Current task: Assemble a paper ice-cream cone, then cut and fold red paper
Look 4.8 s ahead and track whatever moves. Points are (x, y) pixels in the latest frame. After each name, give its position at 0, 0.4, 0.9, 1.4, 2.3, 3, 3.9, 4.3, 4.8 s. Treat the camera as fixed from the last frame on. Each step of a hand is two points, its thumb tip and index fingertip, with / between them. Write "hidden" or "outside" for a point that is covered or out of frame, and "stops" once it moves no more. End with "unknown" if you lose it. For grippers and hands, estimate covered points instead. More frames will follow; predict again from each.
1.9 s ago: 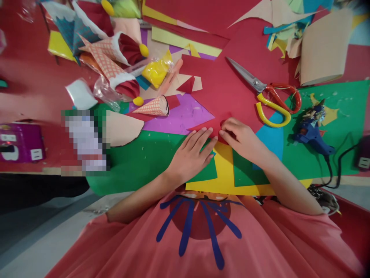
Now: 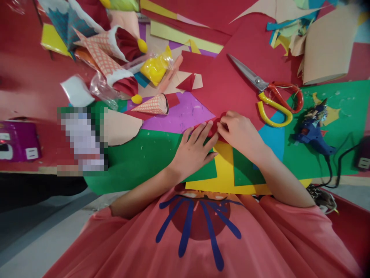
small red paper piece: (213, 127) (214, 127) (214, 127) (217, 130) (221, 132) (220, 120) stops
left hand: (216, 152)/(218, 133) (217, 152)/(218, 133) (216, 152)/(218, 132) (216, 151)/(218, 133) (215, 152)/(219, 132) (210, 110)/(210, 106) (206, 105)/(198, 116) (202, 104)/(204, 101) (204, 105)/(201, 104)
right hand: (220, 122)/(219, 129) (220, 122)/(219, 128) (221, 122)/(219, 127) (222, 119)/(221, 123) (217, 117)/(215, 120) (231, 110)/(234, 116) (228, 112)/(233, 117) (227, 112)/(232, 117) (227, 113)/(229, 115)

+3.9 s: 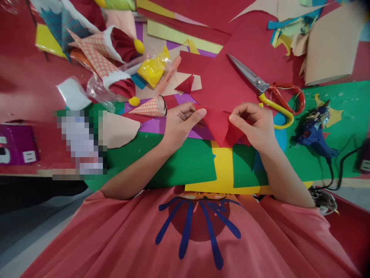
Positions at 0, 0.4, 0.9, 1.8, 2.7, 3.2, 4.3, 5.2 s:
small red paper piece: (219, 125) (219, 124) (218, 124) (220, 124) (220, 125) (220, 125) (220, 128) (222, 134)
left hand: (205, 108)/(197, 119) (201, 106)/(203, 104) (203, 108)/(200, 106) (203, 109)/(198, 106) (196, 103)/(196, 100) (204, 108)/(199, 119) (200, 112)/(205, 109) (198, 118)/(201, 113)
right hand: (227, 115)/(233, 120) (227, 115)/(231, 119) (226, 116)/(229, 118) (230, 114)/(233, 112) (229, 116)/(233, 114) (231, 116)/(234, 114) (229, 117)/(234, 116) (228, 123)/(233, 118)

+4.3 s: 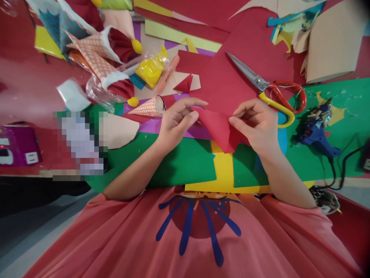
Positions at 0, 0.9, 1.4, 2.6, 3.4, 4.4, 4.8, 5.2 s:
small red paper piece: (219, 128) (221, 135) (214, 132) (214, 135) (215, 135) (216, 136) (217, 134) (218, 131)
left hand: (199, 112)/(203, 109) (197, 118)/(199, 113) (212, 115)/(204, 120) (208, 110)/(199, 120) (201, 106)/(195, 117) (212, 115)/(197, 128) (214, 117)/(199, 129) (216, 119)/(201, 130)
right hand: (228, 117)/(234, 116) (227, 122)/(232, 117) (224, 125)/(225, 121) (216, 125)/(222, 133) (216, 125)/(224, 133) (217, 123)/(225, 132) (219, 122)/(229, 132) (223, 120)/(231, 131)

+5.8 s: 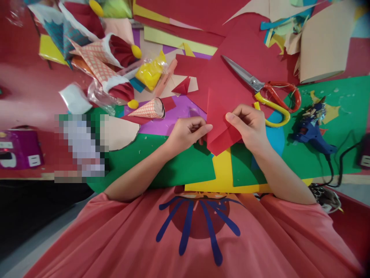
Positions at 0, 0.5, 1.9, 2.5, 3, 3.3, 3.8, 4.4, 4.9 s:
small red paper piece: (219, 125) (218, 125) (222, 122) (220, 125) (223, 118) (221, 116) (221, 117) (217, 118) (216, 118)
left hand: (218, 125)/(203, 135) (216, 123)/(201, 135) (215, 130)/(201, 136) (210, 130)/(197, 138) (205, 124)/(198, 127) (198, 115)/(194, 122) (207, 123)/(211, 117) (206, 125)/(206, 111) (204, 122)/(200, 114)
right hand: (225, 113)/(234, 126) (223, 112)/(231, 125) (230, 106)/(242, 121) (229, 108)/(233, 119) (235, 103)/(237, 116) (234, 107)/(240, 123) (234, 115)/(234, 117) (220, 125)/(219, 111) (220, 123)/(219, 110)

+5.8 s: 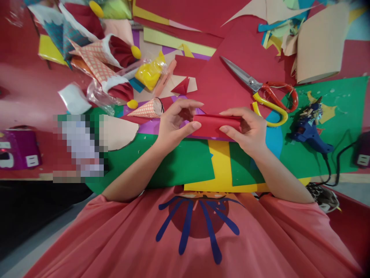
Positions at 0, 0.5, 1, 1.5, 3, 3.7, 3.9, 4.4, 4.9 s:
small red paper piece: (212, 126) (212, 126) (210, 126) (210, 126) (213, 133) (213, 135) (211, 131) (212, 134) (211, 135)
left hand: (201, 124)/(201, 107) (205, 119)/(204, 117) (202, 114)/(205, 118) (201, 114)/(205, 119) (209, 122)/(207, 125) (210, 126)/(208, 128) (205, 121)/(203, 125) (208, 124)/(206, 127) (205, 126)/(205, 129)
right hand: (218, 129)/(218, 115) (217, 124)/(217, 118) (217, 122)/(216, 118) (217, 121)/(217, 119) (212, 126)/(211, 127) (212, 127)/(211, 130) (213, 125)/(213, 126) (212, 126)/(212, 128) (212, 127)/(213, 131)

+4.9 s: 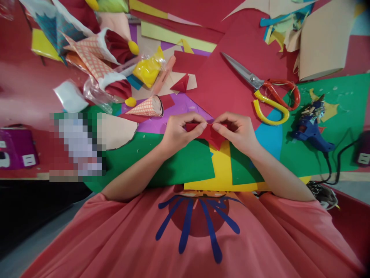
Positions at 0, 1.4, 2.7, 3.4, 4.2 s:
small red paper piece: (212, 134) (217, 126) (217, 134) (217, 124) (223, 124)
left hand: (205, 124)/(205, 128) (207, 117)/(198, 121) (203, 118)/(197, 123) (196, 108)/(188, 116) (195, 115)/(202, 110)
right hand: (212, 125)/(213, 130) (230, 112)/(230, 120) (225, 118)/(229, 122) (235, 104)/(232, 112) (222, 112)/(221, 116)

